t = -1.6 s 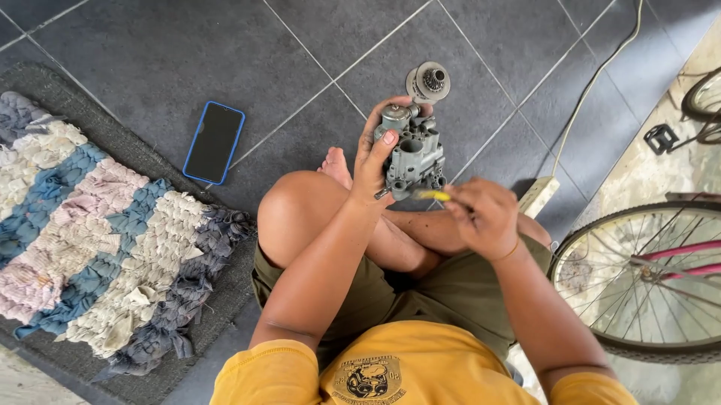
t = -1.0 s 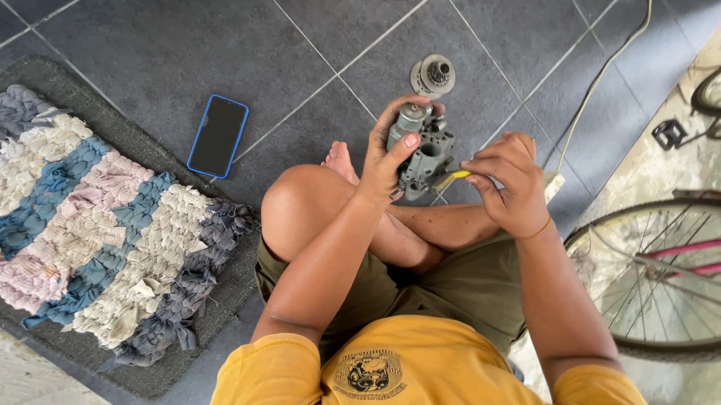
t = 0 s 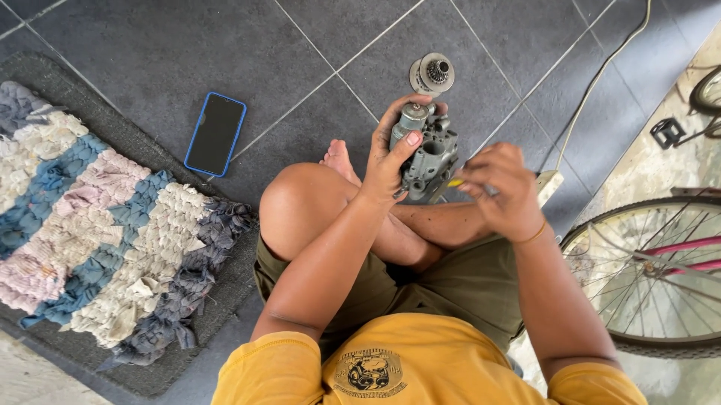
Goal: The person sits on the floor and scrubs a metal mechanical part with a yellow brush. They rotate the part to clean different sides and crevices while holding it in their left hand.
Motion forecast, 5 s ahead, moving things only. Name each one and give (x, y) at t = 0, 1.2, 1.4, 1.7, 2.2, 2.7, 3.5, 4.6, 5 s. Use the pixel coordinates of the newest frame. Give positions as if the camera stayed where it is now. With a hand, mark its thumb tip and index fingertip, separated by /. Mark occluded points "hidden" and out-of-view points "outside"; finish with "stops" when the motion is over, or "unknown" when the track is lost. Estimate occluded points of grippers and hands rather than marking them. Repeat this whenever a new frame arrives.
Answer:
grey metal carburetor: (425, 153) (413, 145) (413, 144) (421, 146) (423, 148) (428, 144) (422, 145) (424, 145) (417, 142)
yellow-handled wire brush: (460, 182) (443, 196) (468, 179) (474, 181) (479, 195) (493, 173) (469, 177) (479, 202) (476, 196)
left hand: (417, 132)/(428, 98) (400, 124)/(411, 87) (410, 132)/(408, 89) (444, 150)/(424, 102) (446, 145)/(425, 101) (448, 135)/(432, 100) (442, 127)/(421, 96) (426, 128)/(419, 91) (431, 133)/(416, 92)
right hand: (458, 184)/(454, 176) (451, 194)/(449, 187) (471, 180)/(466, 174) (477, 182)/(473, 176) (483, 196)/(478, 189) (488, 175)/(487, 172) (468, 178)/(469, 176) (480, 200)/(473, 192) (478, 197)/(471, 187)

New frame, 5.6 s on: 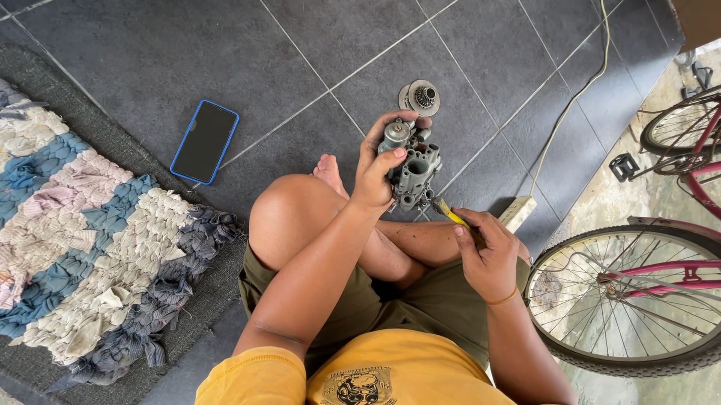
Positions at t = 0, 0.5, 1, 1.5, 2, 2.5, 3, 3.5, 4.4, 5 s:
yellow-handled wire brush: (458, 220) (445, 206) (450, 208) (457, 220) (454, 220) (458, 217) (458, 209) (459, 202) (447, 202) (447, 208)
left hand: (403, 150)/(414, 113) (409, 145)/(414, 116) (414, 145)/(418, 121) (414, 157)/(423, 117) (410, 156)/(414, 115) (424, 162)/(416, 121) (428, 153)/(423, 121) (436, 159)/(431, 134) (428, 144)/(422, 133) (435, 148)/(424, 142)
right hand: (461, 221)/(455, 209) (453, 216)/(441, 201) (461, 225)/(451, 212) (461, 225)/(454, 209) (459, 224)/(451, 208) (463, 219)/(455, 210) (461, 209)/(452, 202) (463, 206)/(457, 201) (455, 212)/(452, 211) (460, 209)/(454, 202)

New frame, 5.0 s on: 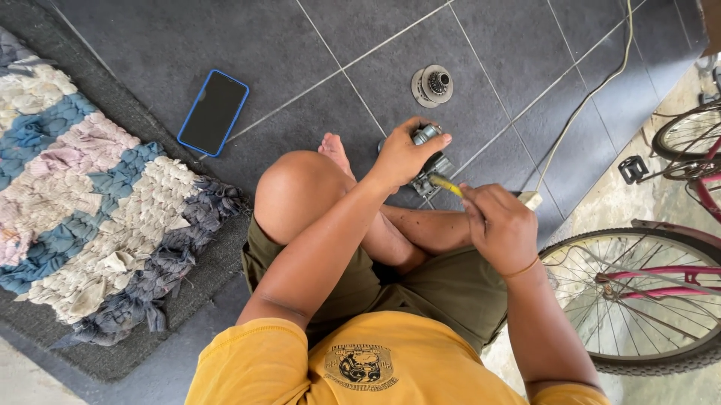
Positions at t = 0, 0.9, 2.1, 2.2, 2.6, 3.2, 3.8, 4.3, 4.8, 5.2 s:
yellow-handled wire brush: (458, 192) (463, 194) (466, 196) (469, 201) (475, 197) (462, 191) (460, 189) (455, 194) (454, 195) (472, 191)
left hand: (451, 130)/(440, 124) (458, 142)/(444, 137) (458, 152)/(447, 144) (454, 152)/(447, 143) (455, 155)/(446, 144) (453, 147)/(441, 134) (451, 140)/(444, 132) (451, 142)/(444, 130) (449, 140)/(442, 129) (446, 158)/(451, 144)
right hand: (472, 194)/(466, 187) (471, 204)/(464, 195) (465, 199)/(461, 191) (472, 201)/(465, 197) (476, 198)/(468, 191) (465, 198)/(465, 191) (464, 198)/(461, 191) (458, 199)/(454, 191) (458, 201)/(452, 193) (484, 195)/(478, 188)

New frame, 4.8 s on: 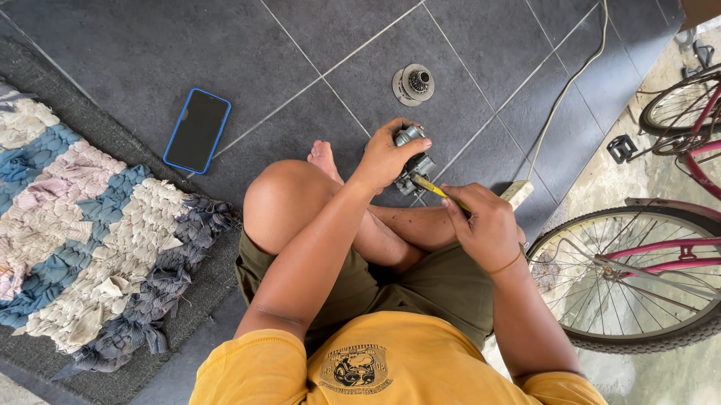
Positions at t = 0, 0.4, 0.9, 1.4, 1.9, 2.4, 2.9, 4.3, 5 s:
grey metal carburetor: (413, 159) (421, 168) (426, 159) (429, 166) (426, 160) (420, 162) (419, 158) (414, 149) (421, 160)
yellow-handled wire brush: (440, 194) (458, 188) (451, 197) (442, 200) (444, 195) (434, 200) (476, 190) (453, 211) (430, 210)
left hand: (431, 140)/(424, 129) (430, 157)/(434, 143) (444, 146)/(444, 126) (432, 148)/(451, 137) (422, 147)/(438, 124) (417, 153)/(436, 136) (418, 139)/(443, 128) (403, 132)/(434, 99) (416, 143)/(444, 118)
right hand: (444, 199)/(439, 192) (469, 191)/(463, 185) (450, 199)/(448, 185) (445, 203)/(439, 197) (445, 203)/(445, 193) (436, 201)/(432, 195) (482, 172)/(481, 164) (463, 228)/(445, 207) (440, 217)/(417, 202)

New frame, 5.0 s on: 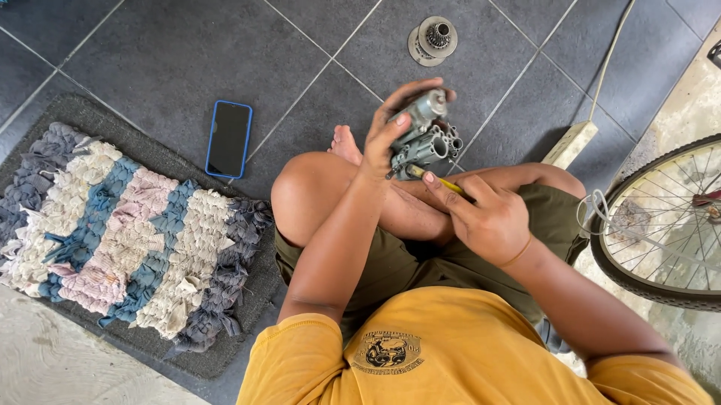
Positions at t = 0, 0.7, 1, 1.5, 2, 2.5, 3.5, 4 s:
grey metal carburetor: (419, 135) (411, 123) (413, 122) (409, 122) (402, 116) (404, 124) (386, 118) (382, 111)
yellow-handled wire brush: (444, 183) (427, 170) (431, 165) (435, 172) (457, 169) (430, 177) (409, 168) (476, 168)
left hand: (409, 119)/(439, 85) (384, 109)/(415, 66) (388, 106)/(416, 72) (383, 111)/(408, 68) (376, 105)/(398, 63) (379, 114)/(407, 67) (361, 107)/(385, 62) (351, 95)/(384, 55)
right hand: (457, 189)/(427, 177) (442, 180)/(425, 164) (441, 180)/(431, 158) (450, 189)/(435, 167) (469, 185)/(445, 163) (446, 193)/(430, 169) (427, 188)/(410, 163) (485, 181)/(472, 150)

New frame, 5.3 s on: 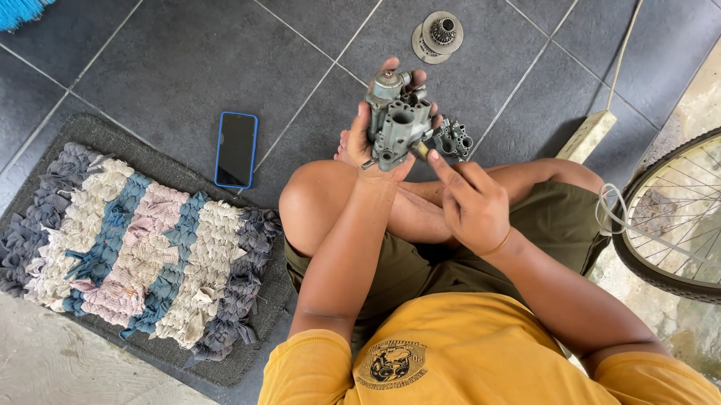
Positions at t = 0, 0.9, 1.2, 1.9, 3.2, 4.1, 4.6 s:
grey metal carburetor: (397, 120) (396, 119) (420, 121) (418, 128) (424, 126) stops
yellow-handled wire brush: (433, 159) (450, 134) (463, 143) (461, 138) (471, 123) (468, 136) (466, 130)
left hand: (362, 104)/(395, 64) (360, 99)/(388, 63) (386, 104)/(429, 80) (388, 113)/(431, 86) (396, 109)/(429, 94) (400, 99)/(432, 103) (412, 101)/(430, 108)
right hand: (458, 180)/(434, 156) (459, 159)/(444, 132) (470, 159)/(456, 135) (479, 164)/(457, 135) (478, 122)/(459, 115) (472, 138)/(455, 134) (474, 131)/(458, 124)

